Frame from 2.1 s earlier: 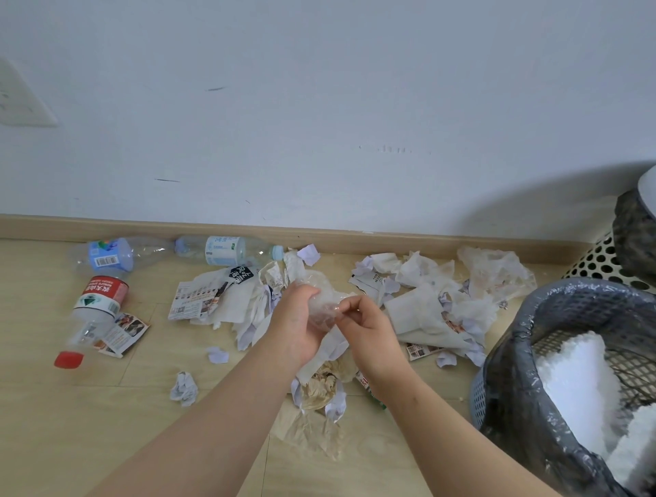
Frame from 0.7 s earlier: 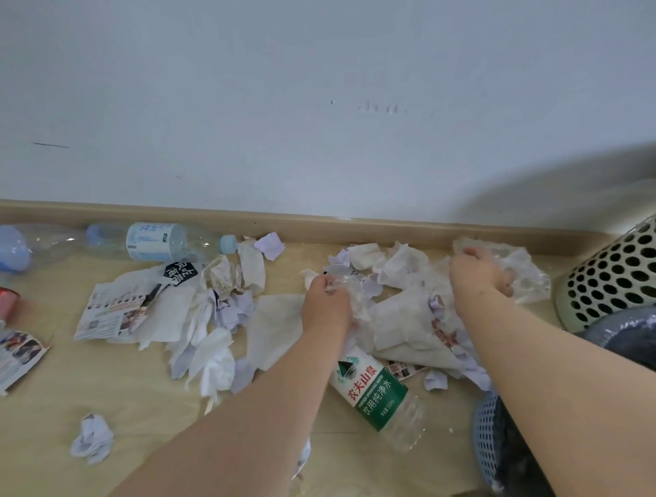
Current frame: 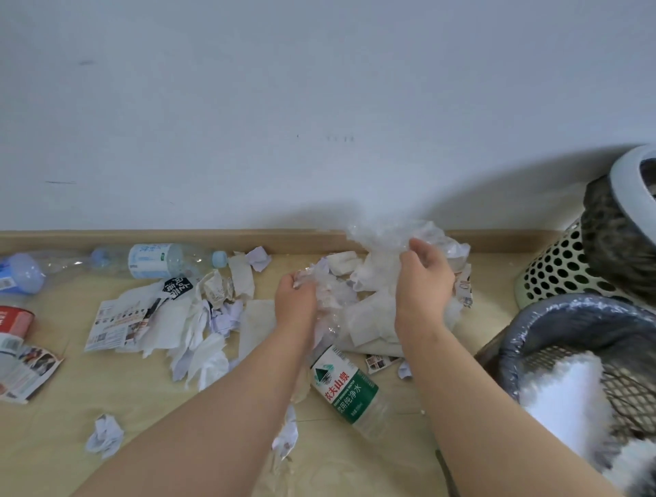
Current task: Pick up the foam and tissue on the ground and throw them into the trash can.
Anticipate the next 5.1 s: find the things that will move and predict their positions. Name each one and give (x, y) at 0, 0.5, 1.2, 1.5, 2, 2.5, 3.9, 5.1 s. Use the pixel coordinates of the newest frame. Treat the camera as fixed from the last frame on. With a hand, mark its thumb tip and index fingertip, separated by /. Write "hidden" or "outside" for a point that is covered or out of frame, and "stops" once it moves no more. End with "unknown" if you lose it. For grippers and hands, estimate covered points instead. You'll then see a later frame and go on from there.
crumpled clear plastic wrap: (328, 295) (340, 257) (579, 359) (570, 388) (574, 431) (537, 387) (540, 382) (540, 382)
translucent white plastic bag: (402, 244) (402, 284) (595, 392) (572, 430) (623, 464) (556, 403) (590, 411) (590, 411)
crumpled brown tissue: (272, 423) (272, 423) (272, 423) (272, 423) (272, 423) (272, 423) (272, 423) (241, 417)
left hand: (313, 285)/(307, 269) (344, 282)/(312, 250) (605, 364)/(590, 333) (549, 429)/(576, 431) (603, 445)/(555, 396) (553, 369)/(581, 357) (395, 293)/(411, 281) (241, 441)/(239, 453)
right hand: (409, 257)/(410, 237) (422, 279)/(411, 303) (622, 425)/outside (575, 448)/(586, 456) (621, 410)/(618, 395) (544, 446)/(525, 413) (465, 320)/(448, 313) (280, 476)/(259, 425)

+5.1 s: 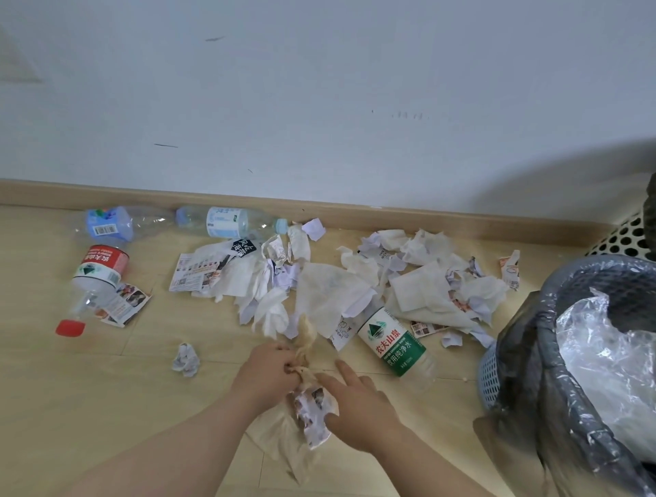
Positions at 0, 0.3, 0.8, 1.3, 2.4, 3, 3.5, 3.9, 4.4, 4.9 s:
crumpled brown tissue: (303, 354) (298, 352) (245, 380) hidden hidden hidden (305, 395) (580, 273) outside hidden
brown tissue sheet: (281, 439) (281, 439) (281, 439) (267, 449) hidden (314, 428) (359, 338) (620, 287) outside outside
lavender paper scrap: hidden (274, 393) (274, 393) (274, 393) (274, 393) (294, 371) (313, 349) (551, 233) outside hidden
left hand: (299, 377)/(298, 385) (282, 337)/(275, 336) (235, 359)/(243, 357) (255, 410)/(260, 384) (244, 402)/(253, 379) (283, 399)/(275, 398) (314, 333)/(298, 345) (529, 223)/(540, 235) outside outside/(643, 377)
right hand: (332, 409)/(314, 367) (350, 394)/(346, 373) (328, 423)/(299, 384) (280, 467)/(270, 416) (339, 394)/(336, 395) (338, 430)/(320, 408) (352, 336)/(359, 344) (584, 262)/(573, 262) outside (651, 401)/(646, 365)

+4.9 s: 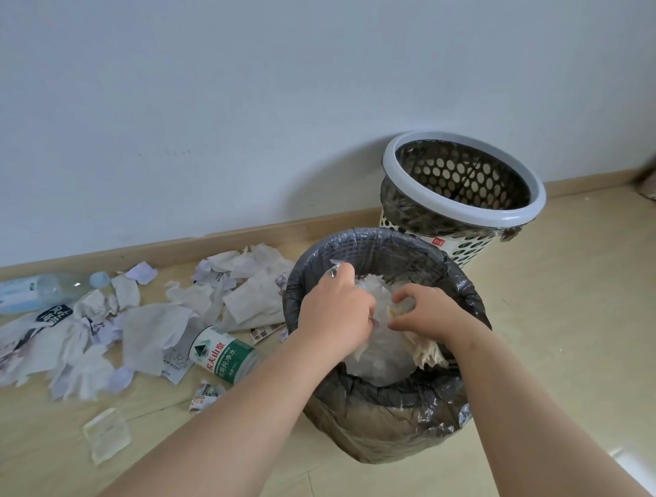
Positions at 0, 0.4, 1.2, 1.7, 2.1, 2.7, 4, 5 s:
brown tissue sheet: (422, 343) (395, 357) stops
crumpled printed paper scrap: (206, 397) (206, 397) (206, 397) (206, 397) (206, 397) (206, 397) (179, 399) hidden
crumpled white paper ball: outside outside outside outside outside outside outside (63, 382)
crumpled white tissue: (90, 372) (90, 372) (90, 372) (90, 372) (90, 372) (90, 372) (90, 372) (106, 374)
left hand: (376, 309)/(368, 310) (379, 330)/(359, 341) (328, 260)/(337, 265) (164, 270)/(170, 274) (55, 380)/(61, 383) outside (7, 451)/outside (80, 384)/(90, 374)
right hand: (387, 325)/(388, 300) (391, 340)/(388, 345) (358, 274)/(348, 261) (175, 273)/(171, 280) (104, 365)/(108, 364) (93, 461)/(97, 447) (188, 421)/(166, 401) (191, 413)/(167, 400)

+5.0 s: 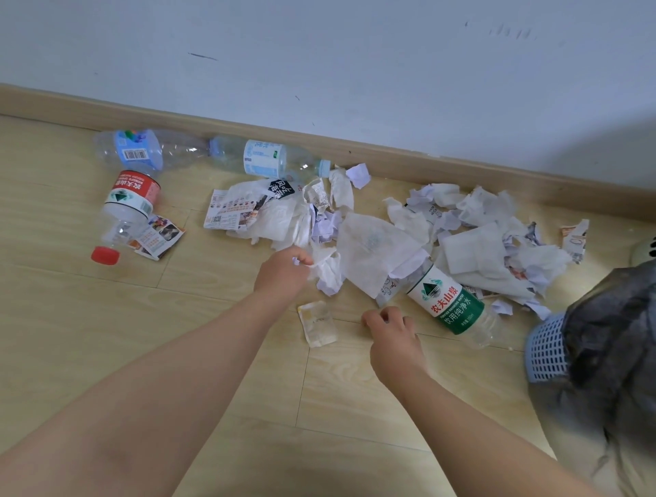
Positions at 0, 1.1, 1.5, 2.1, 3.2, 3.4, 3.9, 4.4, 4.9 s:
crumpled printed paper scrap: hidden hidden (463, 263) outside hidden hidden hidden hidden hidden
crumpled white paper ball: (298, 261) (284, 280) hidden hidden hidden hidden hidden hidden hidden
crumpled white tissue: (326, 268) (303, 303) (438, 253) outside hidden hidden outside stops
left hand: (302, 267)/(312, 262) (299, 289)/(308, 275) (439, 221)/(411, 227) outside (635, 360)/(623, 353) (631, 375)/(631, 374) outside (622, 196)/(652, 203) (351, 279)/(365, 275)
right hand: (392, 344)/(366, 317) (385, 339)/(368, 324) (456, 265)/(454, 272) outside (654, 391)/outside (655, 391)/outside outside outside (413, 287)/(410, 289)

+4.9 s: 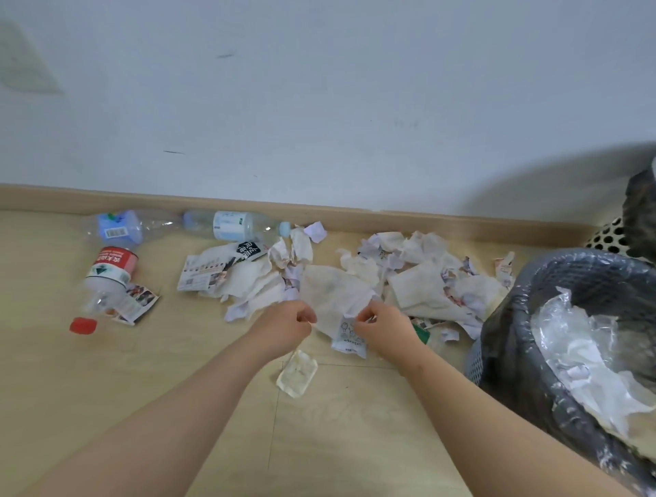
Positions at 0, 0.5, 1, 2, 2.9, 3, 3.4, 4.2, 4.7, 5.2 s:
small stained square wipe: (297, 374) (291, 375) (278, 343) (288, 369) (278, 331) (283, 339) (288, 323) hidden hidden hidden
large white tissue sheet: (333, 293) (333, 293) (329, 308) (314, 356) (308, 347) (308, 347) (308, 347) (331, 339) (307, 365) (330, 321)
white printed wrapper: (350, 336) (349, 328) (351, 328) (353, 329) (356, 346) (358, 343) (338, 335) (367, 351) (343, 372) (358, 321)
left hand: (305, 323)/(318, 318) (293, 382)/(296, 358) (288, 342)/(280, 342) (292, 373)/(284, 368) (281, 332)/(279, 334) (286, 341)/(283, 342) (290, 322)/(288, 321) (321, 365)/(335, 328) (305, 362)/(305, 359) (326, 306)/(323, 303)
right hand: (358, 324)/(357, 326) (343, 330)/(347, 316) (329, 333)/(325, 331) (340, 339)/(350, 302) (350, 372)/(353, 368) (355, 358)/(362, 367) (334, 329)/(323, 324) (376, 353)/(377, 327) (350, 372)/(355, 364) (367, 319)/(370, 324)

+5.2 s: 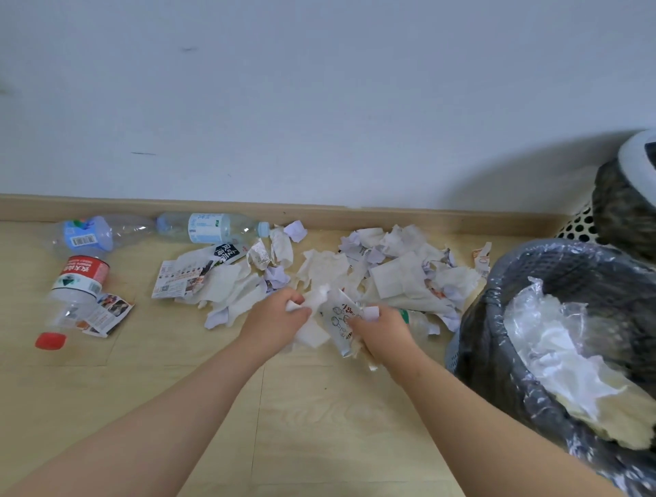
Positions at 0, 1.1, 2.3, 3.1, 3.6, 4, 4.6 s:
large white tissue sheet: (313, 320) (615, 342) (525, 329) (552, 326) hidden hidden hidden
white printed wrapper: (342, 318) (603, 335) (602, 351) (602, 351) hidden hidden hidden
left hand: (309, 304)/(306, 301) (558, 311)/(571, 300) (528, 256)/(554, 268) (295, 251)/(308, 251) (209, 294)/(224, 287) (217, 325)/(228, 289) (201, 284)/(201, 257)
right hand: (352, 316)/(354, 320) (639, 344)/(635, 336) (537, 347)/(511, 318) (343, 251)/(332, 250) (281, 305)/(280, 296) (243, 308)/(239, 285) (258, 297)/(253, 281)

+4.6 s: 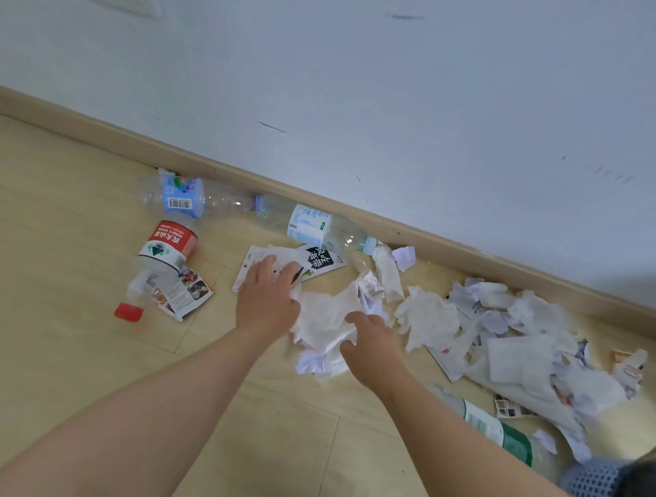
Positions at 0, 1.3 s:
long wrinkled white tissue: (326, 323) (330, 386)
printed paper flyer: (264, 266) (319, 298)
left hand: (287, 295)/(292, 261) (312, 306)/(308, 307)
right hand: (350, 337)/(345, 311) (351, 323)/(367, 294)

